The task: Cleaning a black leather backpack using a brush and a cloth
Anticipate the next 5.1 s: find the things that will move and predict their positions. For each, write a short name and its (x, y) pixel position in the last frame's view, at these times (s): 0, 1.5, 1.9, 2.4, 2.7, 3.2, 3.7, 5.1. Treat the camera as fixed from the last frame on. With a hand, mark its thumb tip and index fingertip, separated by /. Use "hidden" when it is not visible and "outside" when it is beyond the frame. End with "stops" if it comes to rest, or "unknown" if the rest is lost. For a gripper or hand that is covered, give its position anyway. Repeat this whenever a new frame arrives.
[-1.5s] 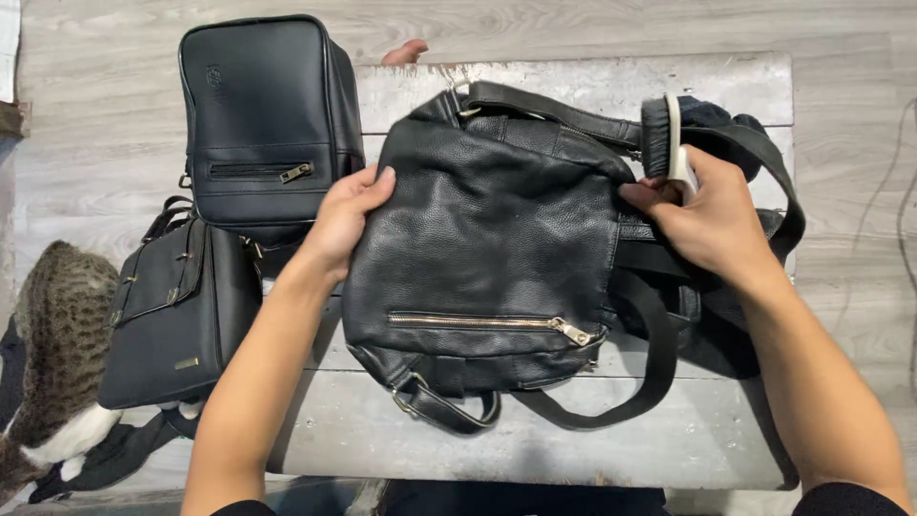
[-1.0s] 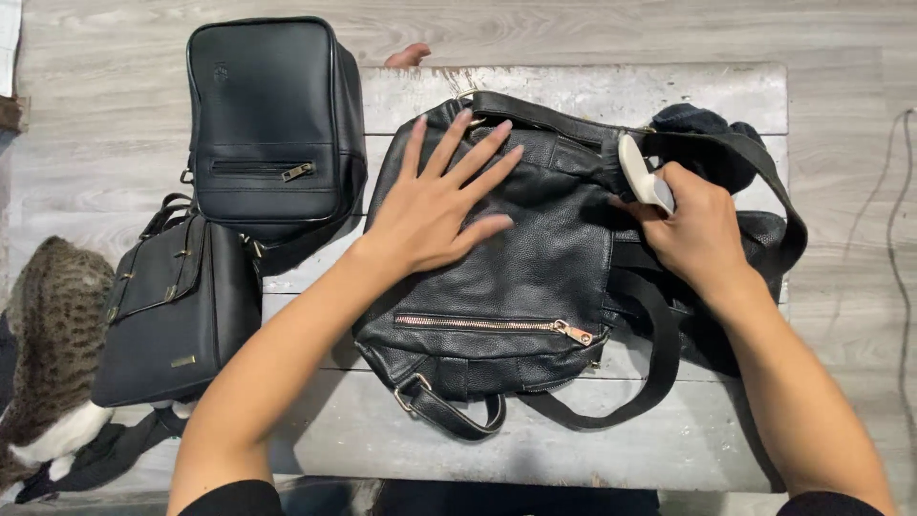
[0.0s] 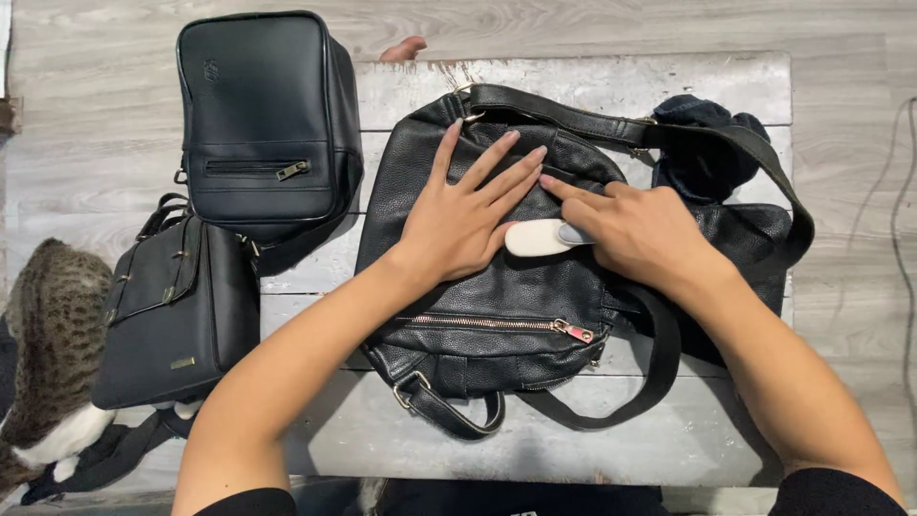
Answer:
white cleaning brush: (559, 235) (640, 172) (647, 163) (657, 159) (670, 153) (460, 152) (426, 202) (428, 298)
left hand: (524, 230)/(547, 166) (444, 112)/(427, 113) (435, 100)/(438, 106) (419, 137)/(427, 139) (411, 137)/(424, 132) (387, 130)/(424, 133) (358, 131)/(423, 129) (359, 126)/(430, 134)
right hand: (603, 231)/(575, 211) (604, 195)/(656, 195) (625, 180)/(667, 187) (651, 182)/(666, 173) (636, 173)/(687, 163) (491, 176)/(462, 142) (451, 217)/(426, 192) (452, 310)/(421, 278)

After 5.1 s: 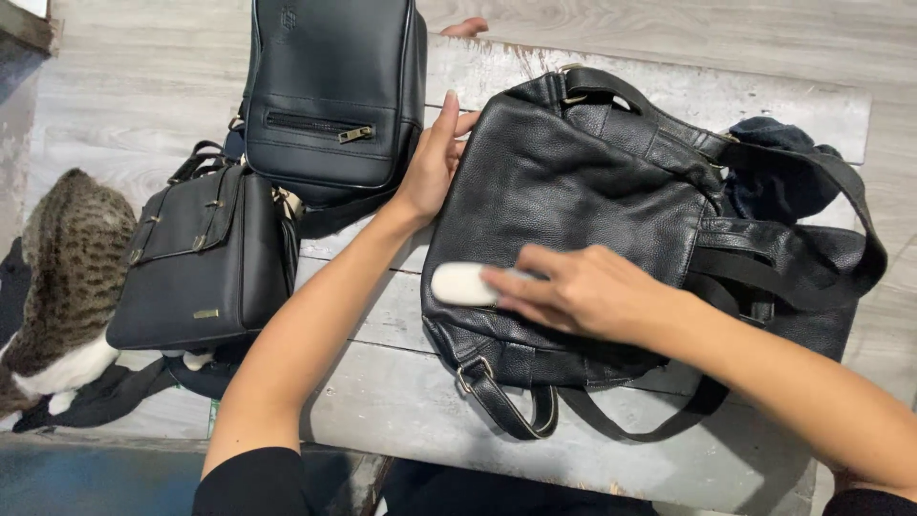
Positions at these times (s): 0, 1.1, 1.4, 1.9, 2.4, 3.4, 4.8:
white cleaning brush: (490, 287) (525, 241) (586, 132) (539, 239) (548, 308) (607, 152) (616, 185)
left hand: (451, 99)/(513, 119) (495, 125)/(507, 116) (494, 123)/(508, 115) (522, 156)/(513, 117) (503, 128)/(513, 116) (503, 129)/(515, 120) (511, 121)/(507, 82)
right hand: (513, 302)/(486, 265) (549, 261)/(526, 241) (602, 175)/(584, 145) (568, 261)/(549, 246) (573, 326)/(541, 305) (626, 186)/(610, 158) (629, 213)/(615, 178)

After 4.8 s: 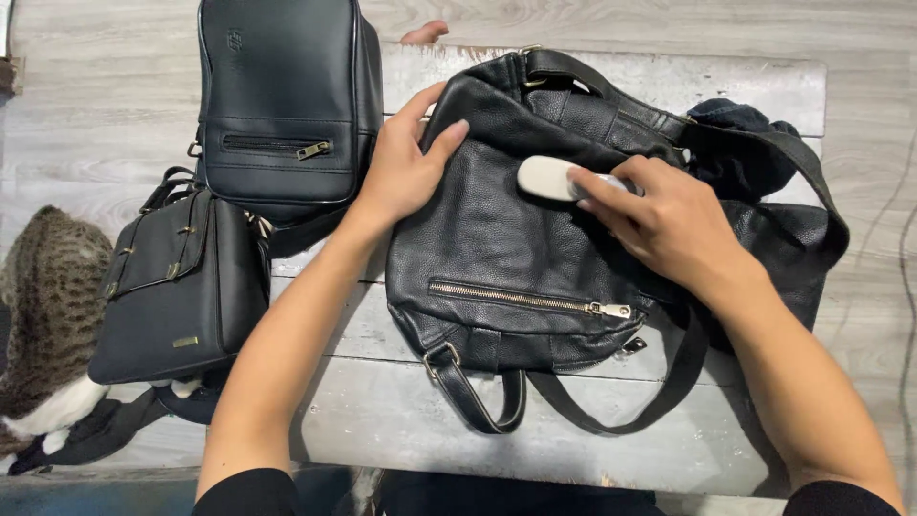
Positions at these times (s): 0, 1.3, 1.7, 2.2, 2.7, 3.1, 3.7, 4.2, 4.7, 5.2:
white cleaning brush: (573, 182) (547, 254) (548, 231) (581, 196) (623, 184) (622, 196) (642, 217) (622, 161) (625, 149) (608, 179)
left hand: (464, 126)/(458, 87) (499, 182)/(530, 131) (503, 182)/(533, 133) (505, 180)/(536, 132) (505, 181)/(533, 130) (505, 183)/(533, 130) (507, 181)/(532, 128) (519, 199)/(550, 149) stops
right hand: (590, 209)/(571, 175) (570, 263)/(544, 233) (570, 248)/(549, 221) (601, 224)/(582, 199) (633, 225)/(618, 182) (630, 235)/(615, 195) (671, 238)/(636, 197) (646, 185)/(619, 156) (645, 167)/(619, 143) (629, 202)/(609, 179)

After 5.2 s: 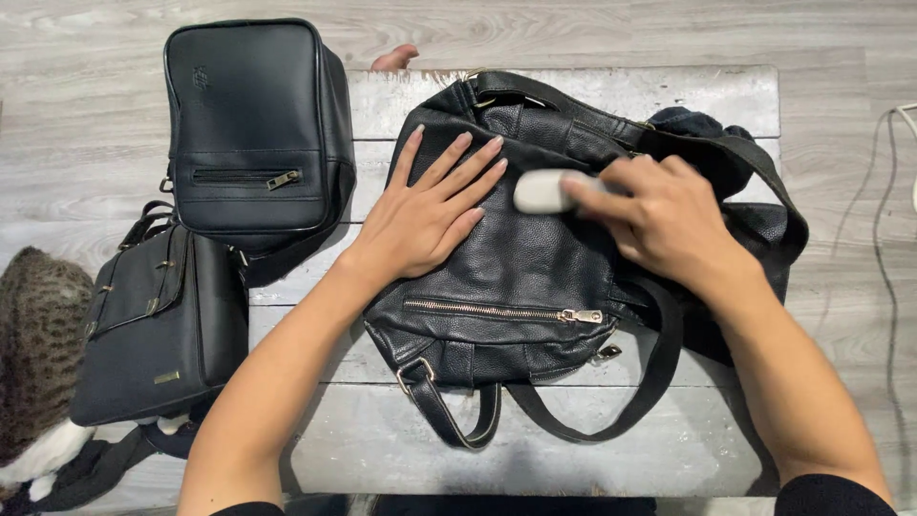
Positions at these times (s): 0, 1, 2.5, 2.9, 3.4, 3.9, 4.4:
white cleaning brush: (567, 191) (572, 209) (612, 220) (604, 294) (611, 262) (562, 320) (597, 336)
left hand: (481, 212)/(509, 164) (484, 212)/(496, 148) (484, 213)/(495, 147) (484, 212)/(495, 148) (484, 213)/(495, 150) (483, 208)/(489, 141) (445, 163)/(418, 109)
right hand: (590, 211)/(569, 190) (619, 223)/(571, 195) (616, 241)/(615, 202) (616, 313)/(595, 283) (615, 283)/(622, 260) (582, 343)/(558, 296) (618, 360)/(593, 318)

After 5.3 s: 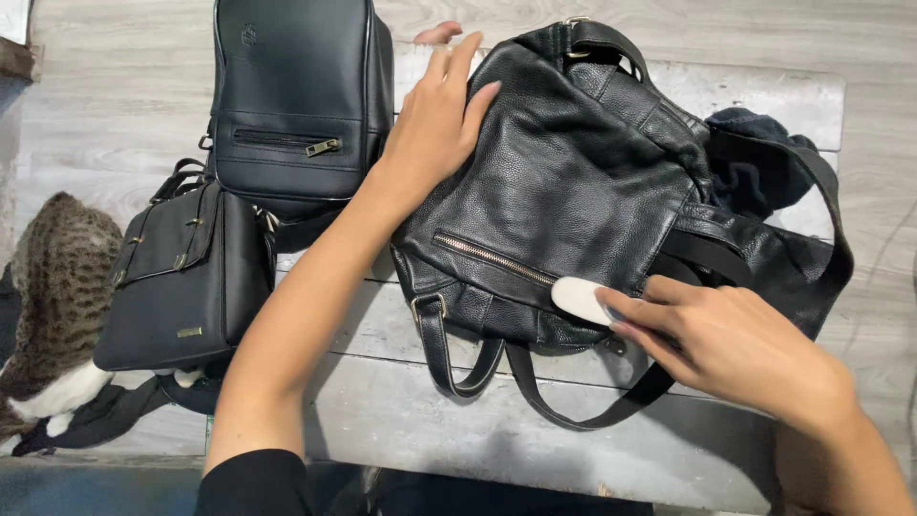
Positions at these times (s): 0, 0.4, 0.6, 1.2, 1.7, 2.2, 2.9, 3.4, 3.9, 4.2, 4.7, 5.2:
black leather backpack: (552, 201) (555, 199) (551, 198) (549, 200) (548, 197) (551, 193) (546, 197) (548, 220) stops
white cleaning brush: (603, 305) (486, 268) (445, 245) (430, 240) (428, 252) (604, 312) (643, 167) (593, 145) (548, 134) (518, 130) (611, 164) (514, 132)
left hand: (494, 91)/(477, 43) (426, 128)/(438, 103) (413, 115)/(442, 99) (344, 104)/(433, 81) (334, 99)/(423, 69) (447, 136)/(437, 87) (456, 146)/(453, 103) (484, 186)/(449, 157) (482, 190)/(450, 155) (487, 190)/(459, 156) stops
right hand: (625, 333)/(598, 290) (503, 292)/(481, 251) (460, 273)/(443, 233) (446, 272)/(427, 228) (443, 279)/(425, 236) (621, 345)/(598, 300) (657, 224)/(643, 180) (621, 177)/(585, 139) (564, 163)/(546, 143) (537, 160)/(512, 133) (627, 192)/(598, 161) (523, 163)/(500, 138)

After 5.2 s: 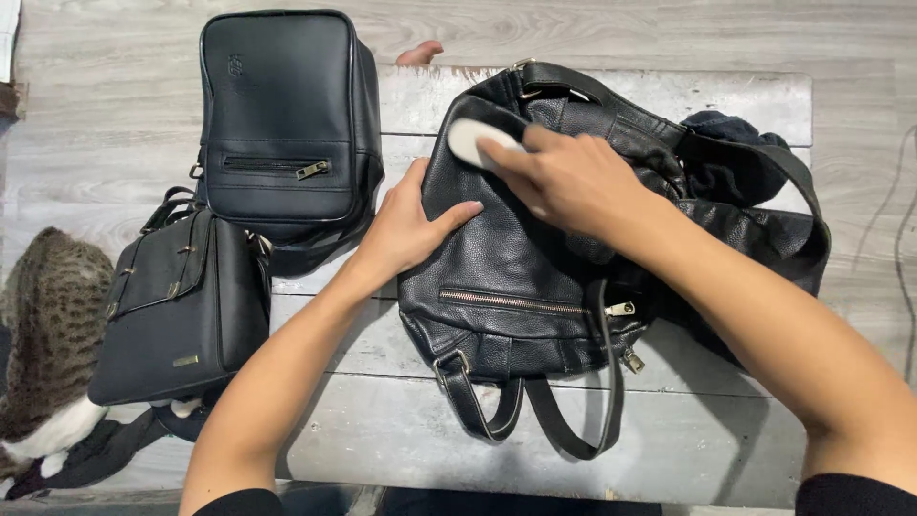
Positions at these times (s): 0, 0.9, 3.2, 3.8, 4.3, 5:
white cleaning brush: (499, 151) (555, 176) (385, 304) stops
dark navy cloth: (734, 158) (734, 158) hidden (465, 216) (519, 156) (539, 208)
left hand: (475, 205)/(446, 175) (445, 174)/(451, 175) (408, 199)/(398, 187) (409, 168)/(433, 153) (426, 167)/(432, 187) (427, 173)/(443, 170)
right hand: (509, 179)/(486, 156) (565, 207)/(542, 182) unknown

